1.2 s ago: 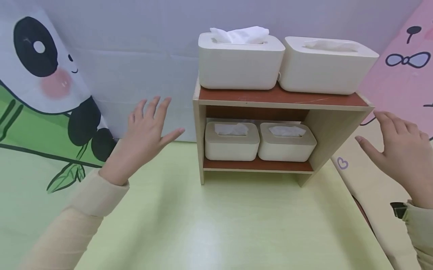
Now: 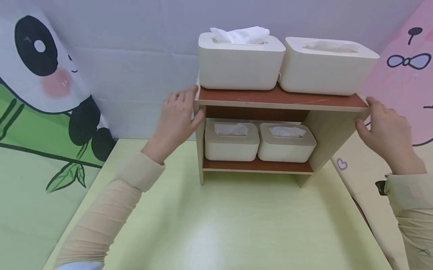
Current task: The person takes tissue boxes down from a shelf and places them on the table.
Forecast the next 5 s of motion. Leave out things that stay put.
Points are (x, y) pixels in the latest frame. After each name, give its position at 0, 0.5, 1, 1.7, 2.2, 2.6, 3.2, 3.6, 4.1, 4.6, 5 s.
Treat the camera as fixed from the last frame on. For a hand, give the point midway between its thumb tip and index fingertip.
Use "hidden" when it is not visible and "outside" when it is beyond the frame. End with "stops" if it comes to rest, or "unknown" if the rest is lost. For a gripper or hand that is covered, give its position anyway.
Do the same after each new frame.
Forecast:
wooden shelf with red-brown boards: (266, 123) (266, 123) (266, 123) (267, 122) (257, 122) (251, 121) (246, 120) stops
cream tissue box with raised tissue: (241, 62) (241, 62) (241, 62) (240, 61) (227, 61) (218, 60) (212, 60) stops
cream tissue box with flat tissue: (327, 65) (327, 65) (327, 65) (326, 65) (313, 65) (304, 64) (298, 63) stops
left hand: (195, 98) (194, 98) (194, 98) (192, 98) (181, 98) (173, 98) (169, 97) (169, 97) (170, 99) (166, 84) (164, 55)
right hand: (357, 109) (355, 108) (356, 109) (354, 109) (341, 108) (333, 106) (327, 105) (327, 104) (324, 102) (319, 93) (315, 90)

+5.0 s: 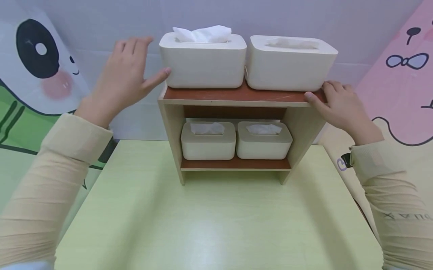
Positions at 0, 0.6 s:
left hand: (154, 55) (172, 39)

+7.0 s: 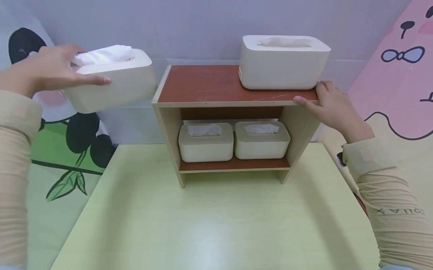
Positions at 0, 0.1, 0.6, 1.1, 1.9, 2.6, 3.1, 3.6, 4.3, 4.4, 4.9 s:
cream tissue box with raised tissue: (110, 80) (109, 76) (117, 97) (129, 122) (139, 149) (145, 163) (146, 169) (145, 171) (143, 171) stops
left hand: (89, 69) (89, 69) (102, 89) (114, 115) (128, 145) (135, 159) (136, 166) (137, 170) (134, 171) (133, 171) (130, 169)

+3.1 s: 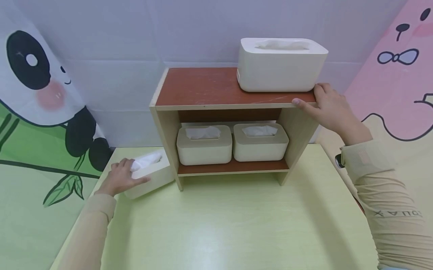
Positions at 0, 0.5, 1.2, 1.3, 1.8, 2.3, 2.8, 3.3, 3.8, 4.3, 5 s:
left hand: (136, 169) (137, 174) (134, 175) (133, 174) (130, 173) (126, 170) (126, 168) (125, 150) (121, 116) (135, 78) (178, 58)

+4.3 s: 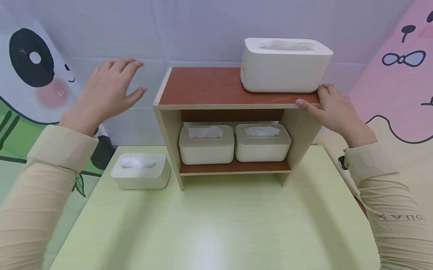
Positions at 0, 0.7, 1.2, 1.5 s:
left hand: (138, 77) (182, 57) (214, 52) (228, 48)

